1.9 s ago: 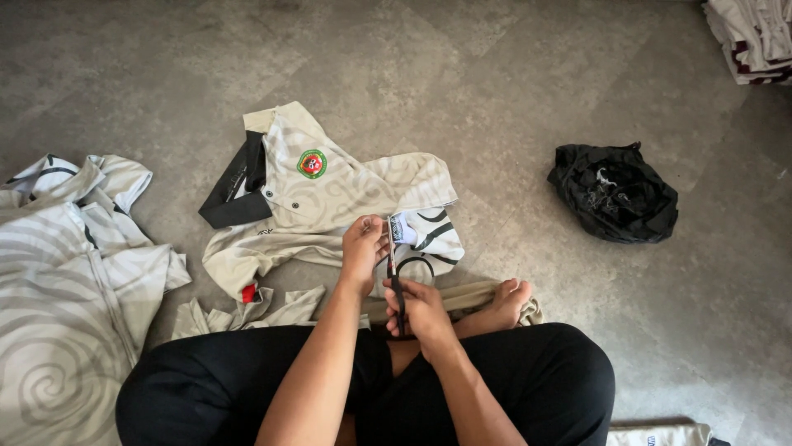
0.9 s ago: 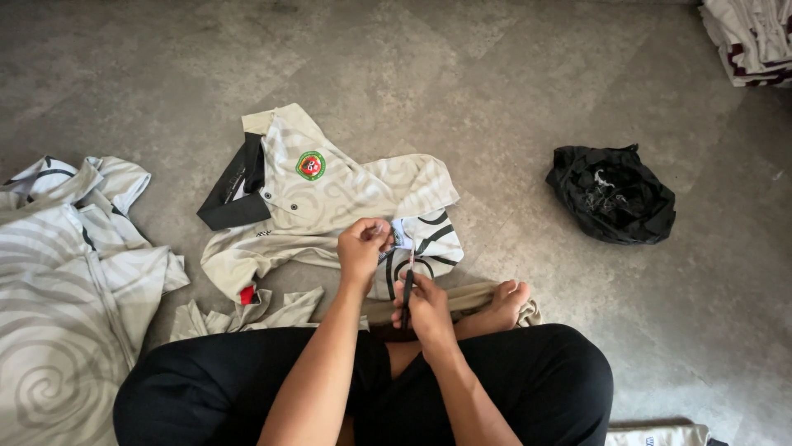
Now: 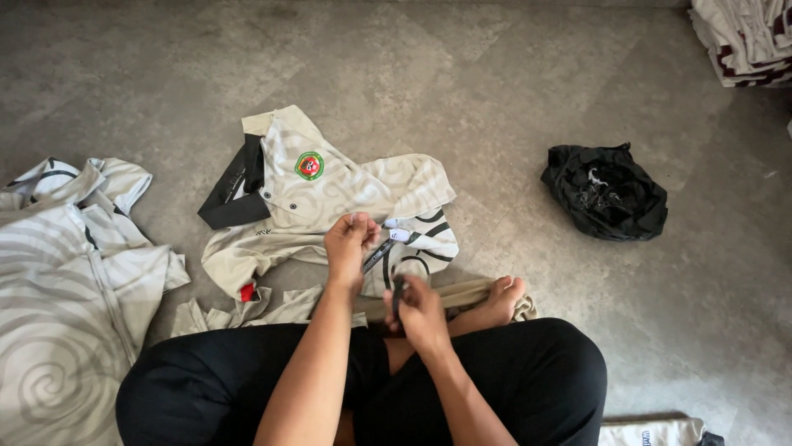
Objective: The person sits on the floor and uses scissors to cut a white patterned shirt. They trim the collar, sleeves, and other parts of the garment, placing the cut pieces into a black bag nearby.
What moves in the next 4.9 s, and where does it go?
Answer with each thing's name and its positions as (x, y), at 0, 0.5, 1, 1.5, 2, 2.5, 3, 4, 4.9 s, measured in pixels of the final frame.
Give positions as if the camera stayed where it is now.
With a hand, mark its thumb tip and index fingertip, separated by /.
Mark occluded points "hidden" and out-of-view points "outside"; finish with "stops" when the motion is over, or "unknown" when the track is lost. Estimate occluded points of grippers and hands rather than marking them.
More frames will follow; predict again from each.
black-handled scissors: (398, 285) (405, 222) (456, 228) (459, 233) (460, 230) (390, 267) (389, 269) (385, 265) (405, 251)
left hand: (363, 216)/(368, 219) (380, 224)/(382, 224) (373, 220)/(376, 220) (384, 229)/(383, 225) (402, 243)/(401, 242) (372, 218)/(378, 221) (369, 213)/(374, 220) (364, 220)/(365, 227) (359, 214)/(362, 220)
right hand: (384, 289)/(390, 278) (408, 247)/(416, 219) (430, 238)/(458, 229) (433, 236)/(456, 231) (433, 234)/(456, 230) (396, 276)/(380, 279) (391, 277)/(376, 282) (381, 280)/(377, 277) (393, 251)/(402, 241)

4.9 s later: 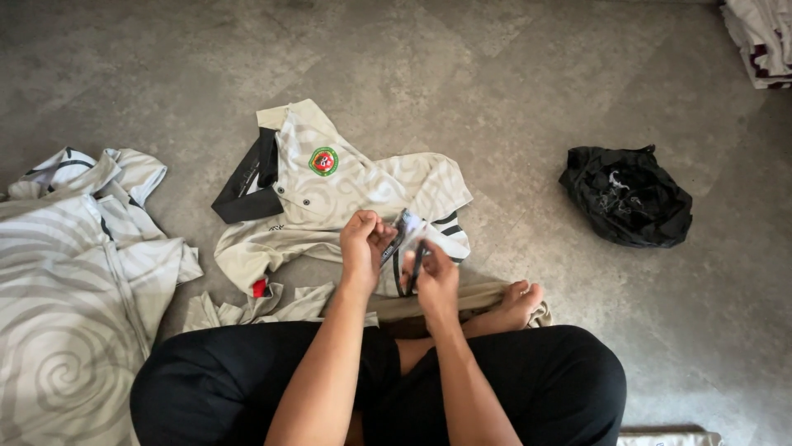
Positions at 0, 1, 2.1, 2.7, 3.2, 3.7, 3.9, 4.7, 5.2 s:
black-handled scissors: (420, 251) (566, 182) (681, 210) (673, 218) (672, 220) (670, 219) (670, 220) (620, 216) (488, 207)
left hand: (373, 212)/(376, 219) (557, 230)/(562, 226) (639, 195)/(645, 196) (623, 197)/(638, 195) (619, 190)/(639, 191) (621, 195)/(643, 193) (629, 192)/(637, 191) (544, 244)/(554, 217) (374, 252)/(358, 229)
right hand: (407, 252)/(417, 242) (541, 213)/(561, 179) (673, 213)/(656, 202) (671, 220)/(649, 210) (675, 222)/(647, 210) (670, 222)/(647, 211) (670, 222)/(647, 211) (619, 212)/(601, 208) (463, 223)/(484, 208)

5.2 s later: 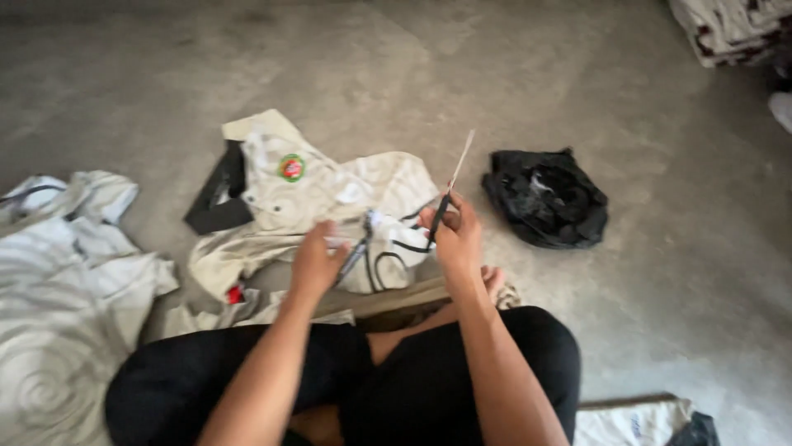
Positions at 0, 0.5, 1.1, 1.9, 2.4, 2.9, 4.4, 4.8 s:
black-handled scissors: (448, 193) (394, 217) (399, 212) (393, 218) (399, 209) (400, 201) (420, 192) (408, 200)
left hand: (347, 245)/(330, 224) (361, 270)/(355, 255) (351, 279)/(349, 271) (330, 295)/(316, 280) (365, 231)/(350, 218) (375, 234)/(376, 220) (386, 230)/(378, 221) (385, 225)/(386, 222)
right hand: (424, 210)/(445, 195) (390, 242)/(398, 217) (394, 239)/(404, 214) (398, 241)/(400, 217) (397, 228)/(406, 205) (388, 226)/(407, 204) (397, 216)/(419, 197) (386, 226)/(408, 202)

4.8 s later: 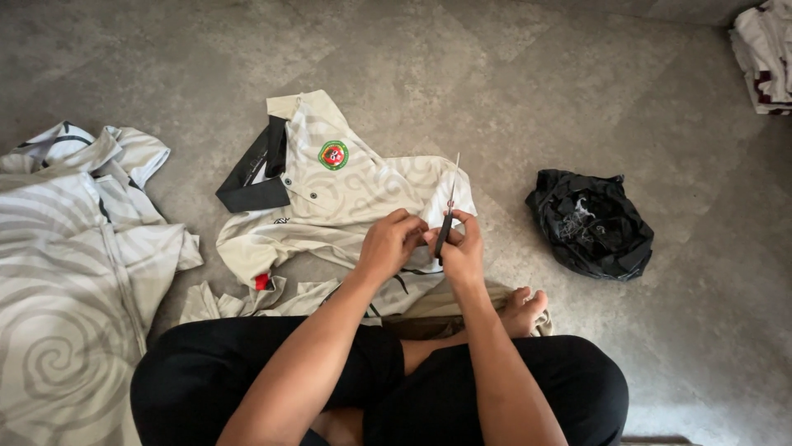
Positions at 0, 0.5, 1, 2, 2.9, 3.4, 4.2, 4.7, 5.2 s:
black-handled scissors: (449, 212) (435, 255) (411, 273) (418, 261) (420, 259) (407, 275) (410, 271) (407, 270) (470, 242)
left hand: (421, 235)/(424, 231) (420, 223)/(420, 220) (410, 219)/(413, 215) (408, 220)/(411, 221) (406, 222)/(410, 222) (402, 217)/(403, 216) (404, 215)/(407, 218) stops
right hand: (424, 236)/(448, 213) (416, 254)/(430, 239) (400, 283)/(400, 282) (412, 269)/(406, 270) (413, 267)/(407, 265) (397, 284)/(398, 288) (397, 277)/(399, 281) (393, 282)/(397, 280) (450, 253)/(460, 247)

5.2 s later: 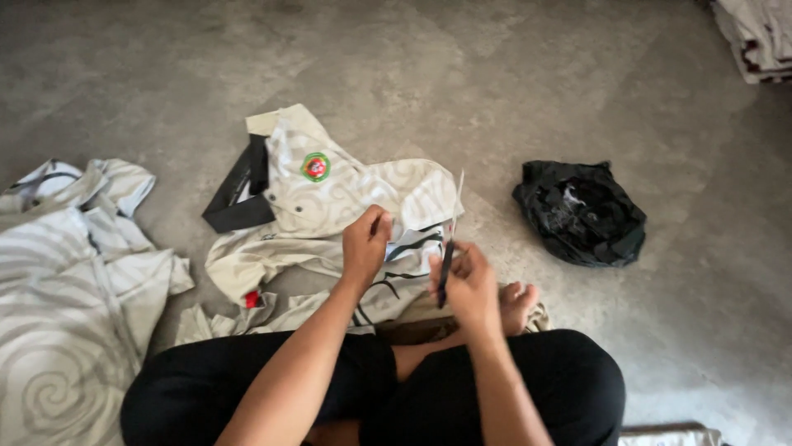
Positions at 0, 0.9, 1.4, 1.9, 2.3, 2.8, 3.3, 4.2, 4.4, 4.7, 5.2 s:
black-handled scissors: (450, 242) (704, 218) (637, 203) (465, 228) (429, 233) (429, 221) (437, 217) (435, 221) (435, 225) (386, 281) (388, 291)
left hand: (388, 216)/(391, 226) (574, 207)/(593, 205) (489, 179)/(488, 157) (376, 256)/(368, 230) (379, 252)/(377, 242) (392, 263)/(395, 258) (400, 260)/(395, 243) (395, 244)/(393, 240) (395, 244)/(395, 241) (392, 239)/(393, 233) (388, 237)/(391, 233)
right hand: (430, 255)/(441, 247) (687, 215)/(685, 215) (612, 211)/(626, 198) (452, 256)/(463, 230) (422, 263)/(430, 238) (409, 242)/(427, 226) (415, 237)/(431, 220) (417, 237)/(428, 223) (422, 241)/(436, 226) (377, 298)/(375, 293) (378, 303)/(375, 310)

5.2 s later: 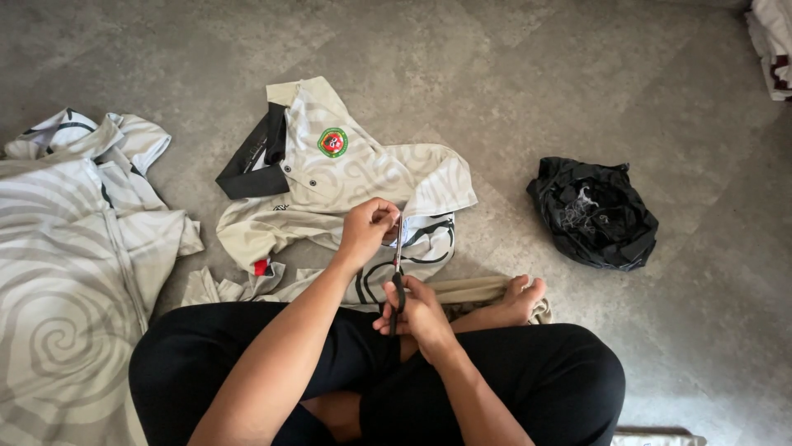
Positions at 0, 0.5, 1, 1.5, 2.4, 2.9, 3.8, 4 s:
black-handled scissors: (397, 270) (398, 269) (398, 269) (415, 253) (684, 212) (697, 229) (452, 212) (435, 216)
left hand: (400, 218)/(403, 214) (401, 220)/(404, 218) (399, 216)/(402, 215) (393, 212)/(395, 216) (592, 219)/(595, 218) (615, 210)/(610, 184) (409, 234)/(397, 211) (398, 219)/(397, 216)
right hand: (386, 281)/(382, 288) (387, 280)/(385, 285) (386, 283)/(386, 286) (405, 259)/(403, 261) (667, 220)/(682, 211) (690, 224)/(683, 221) (441, 236)/(460, 201) (426, 242)/(442, 211)

